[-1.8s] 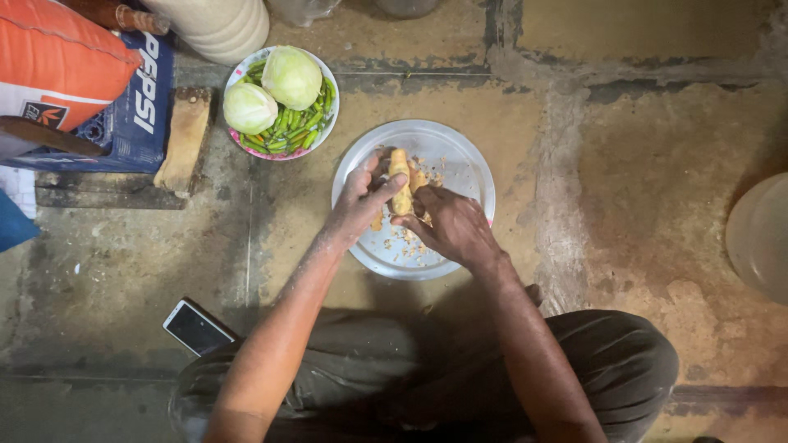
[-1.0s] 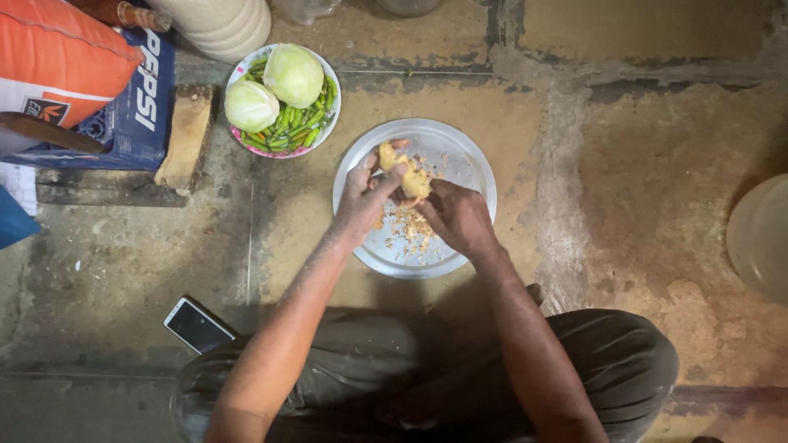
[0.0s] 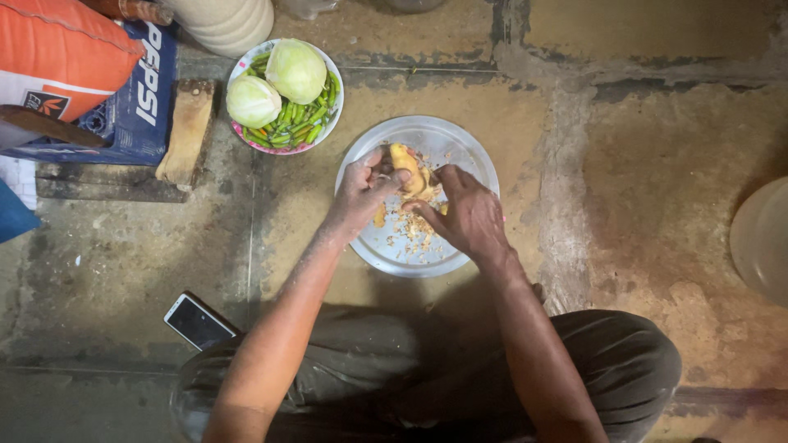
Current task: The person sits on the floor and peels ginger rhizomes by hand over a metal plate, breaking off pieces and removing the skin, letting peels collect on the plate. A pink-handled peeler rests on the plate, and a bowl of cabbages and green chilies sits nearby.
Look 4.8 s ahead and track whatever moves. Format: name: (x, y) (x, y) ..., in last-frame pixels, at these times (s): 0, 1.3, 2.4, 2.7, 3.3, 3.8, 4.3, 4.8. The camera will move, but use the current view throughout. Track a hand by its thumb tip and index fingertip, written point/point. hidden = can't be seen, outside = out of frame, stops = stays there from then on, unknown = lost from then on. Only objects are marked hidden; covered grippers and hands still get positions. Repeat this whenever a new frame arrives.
large knobby ginger rhizome: (409, 172) (407, 186) (396, 194) (395, 196) (396, 201) (387, 183) (387, 192) (390, 211)
pink-handled peeler knife: (461, 194) (451, 198) (457, 205) (457, 207) (454, 208) (456, 202) (481, 175) (472, 178)
small rounded ginger piece: hidden hidden hidden hidden hidden hidden (450, 209) (440, 184)
left hand: (409, 176)/(414, 156) (405, 172)/(421, 170) (409, 169)/(404, 168) (409, 170)/(403, 167) (421, 182)/(403, 170) (389, 151)/(393, 160) (390, 167)/(385, 172) (414, 192)/(400, 163)
right hand: (407, 207)/(438, 180) (402, 224)/(419, 194) (400, 225)/(422, 214) (395, 225)/(418, 213) (395, 233)/(415, 218) (410, 200)/(430, 204) (464, 173)/(466, 167) (438, 200)/(457, 178)

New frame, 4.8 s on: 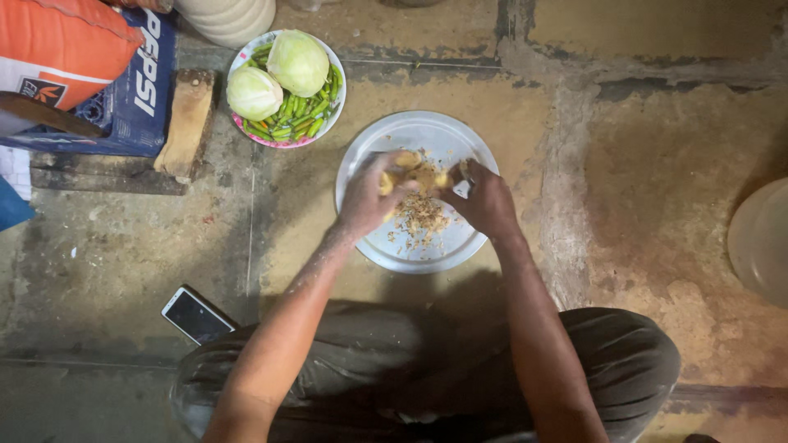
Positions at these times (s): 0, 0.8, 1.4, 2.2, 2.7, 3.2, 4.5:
pink-handled peeler knife: (473, 175) (445, 199) (444, 193) (461, 171) (458, 172) (444, 168) (463, 184)
small rounded ginger piece: (441, 180) (423, 177) (423, 179) (383, 143) stops
small oblong ginger piece: (408, 159) (408, 159) (408, 159) (408, 159) (406, 159) (412, 161) (412, 175)
left hand: (415, 188)/(401, 158) (417, 180)/(425, 169) (412, 177)/(427, 169) (377, 169)/(371, 151) (393, 173)/(409, 145) (407, 168)/(416, 137) (409, 186)/(418, 161)
right hand: (438, 196)/(457, 174) (423, 195)/(442, 178) (421, 196)/(439, 195) (462, 180)/(458, 163) (453, 172)/(457, 163) (432, 174)/(441, 156) (412, 203)/(436, 181)

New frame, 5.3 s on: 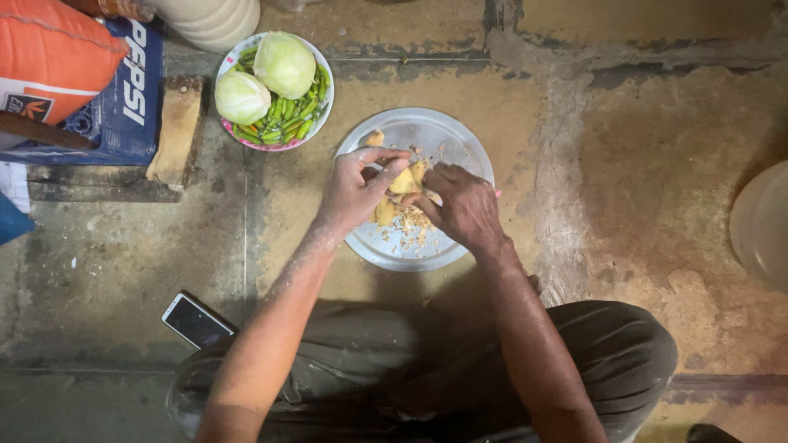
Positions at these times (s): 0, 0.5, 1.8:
large knobby ginger rhizome: (384, 208) (384, 208) (376, 190)
small oblong ginger piece: (401, 180) (362, 174) (371, 180)
left hand: (403, 166)/(407, 159) (361, 157)/(365, 151) (388, 206)/(374, 159)
right hand: (406, 202)/(422, 188) (439, 175)/(446, 168) (417, 198)/(415, 180)

